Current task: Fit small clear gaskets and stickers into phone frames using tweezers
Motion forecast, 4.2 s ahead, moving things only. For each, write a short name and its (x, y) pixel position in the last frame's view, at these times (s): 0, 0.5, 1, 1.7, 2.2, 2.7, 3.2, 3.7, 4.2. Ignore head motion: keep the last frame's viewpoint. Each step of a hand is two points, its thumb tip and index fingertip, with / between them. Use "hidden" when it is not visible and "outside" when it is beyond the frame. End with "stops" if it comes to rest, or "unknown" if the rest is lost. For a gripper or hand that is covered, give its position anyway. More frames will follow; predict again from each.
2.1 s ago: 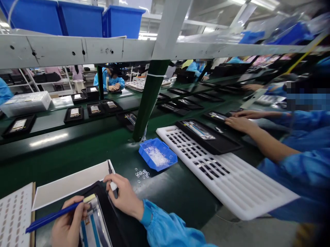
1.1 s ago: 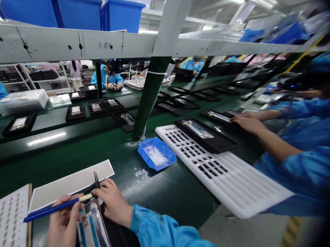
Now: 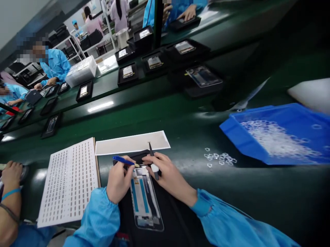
blue pen-shaped pickup tool: (125, 161) (130, 162) (138, 163) (127, 162) (140, 182) (141, 177) (136, 179) (133, 182) (132, 181)
black tweezers with white tape: (154, 163) (153, 164) (153, 165) (154, 165) (150, 164) (151, 162) (170, 161) (169, 163) (166, 163)
left hand: (132, 165)/(133, 163) (134, 165)/(137, 162) (138, 166)/(141, 161) (133, 165)/(134, 163) (129, 175)/(138, 167) (127, 170)/(138, 166) (127, 169)/(136, 163) (129, 170)/(133, 159) (128, 170)/(132, 159)
right hand: (150, 165)/(141, 160) (149, 166)/(141, 160) (151, 166)/(141, 161) (149, 165)/(141, 161) (150, 170)/(140, 162) (147, 166)/(139, 159) (163, 158)/(154, 148) (156, 160)/(155, 160) (153, 161)/(156, 165)

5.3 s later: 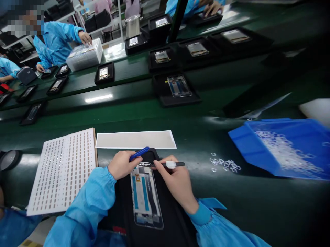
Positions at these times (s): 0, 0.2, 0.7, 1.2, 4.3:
blue pen-shaped pickup tool: (138, 154) (140, 153) (143, 155) (148, 157) hidden
black tweezers with white tape: (169, 165) (169, 164) (169, 165) (170, 167) (151, 169)
right hand: (155, 159)/(156, 167) (155, 159)/(157, 167) (155, 159)/(157, 167) (156, 161)/(159, 168) (148, 175)/(140, 166)

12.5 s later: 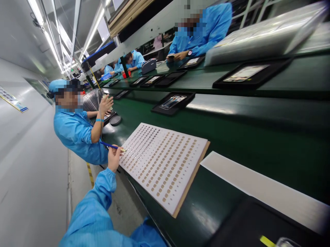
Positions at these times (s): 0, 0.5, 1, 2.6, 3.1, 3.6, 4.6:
blue pen-shaped pickup tool: (112, 146) (164, 160) outside hidden hidden (308, 225) outside
left hand: (121, 146)/(117, 147) (185, 171)/(177, 166) outside unknown

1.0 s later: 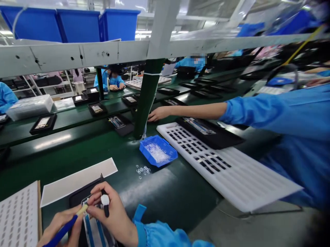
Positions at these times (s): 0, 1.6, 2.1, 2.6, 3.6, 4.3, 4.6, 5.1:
blue pen-shaped pickup tool: (66, 227) hidden hidden (64, 209) (84, 194) (77, 191) (99, 213) (102, 217)
black tweezers with white tape: (105, 197) (120, 183) (159, 144) (130, 170) (107, 189) (106, 190) (107, 191) (112, 184)
right hand: (83, 215)/(92, 194) (108, 184)/(112, 179) (157, 149)/(154, 143) (125, 165)/(122, 165) (107, 190)/(98, 189) (105, 191)/(98, 190) (103, 192)/(98, 191) (111, 180)/(104, 177)

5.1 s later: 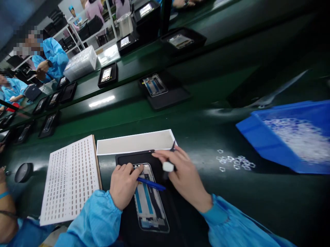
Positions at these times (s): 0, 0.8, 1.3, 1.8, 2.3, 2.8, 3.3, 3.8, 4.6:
blue pen-shaped pickup tool: (150, 183) (180, 164) (181, 165) (181, 165) (181, 165) (179, 164) (180, 164) (137, 149) (144, 154)
black tweezers with white tape: (169, 163) (201, 137) (203, 136) (203, 137) (204, 136) (205, 137) (207, 136) (180, 166) (166, 164)
left hand: (134, 175)/(141, 166) (173, 157)/(176, 147) (173, 156)/(176, 148) (173, 156)/(176, 147) (172, 156)/(176, 147) (172, 156)/(176, 147) (173, 156)/(177, 147) (139, 153)/(140, 155) (141, 162)/(141, 165)
right hand: (167, 158)/(157, 151) (184, 135)/(185, 137) (183, 135)/(190, 138) (184, 135)/(190, 139) (184, 135)/(189, 138) (185, 135)/(190, 138) (187, 134)/(192, 137) (164, 160)/(171, 166) (150, 160)/(154, 167)

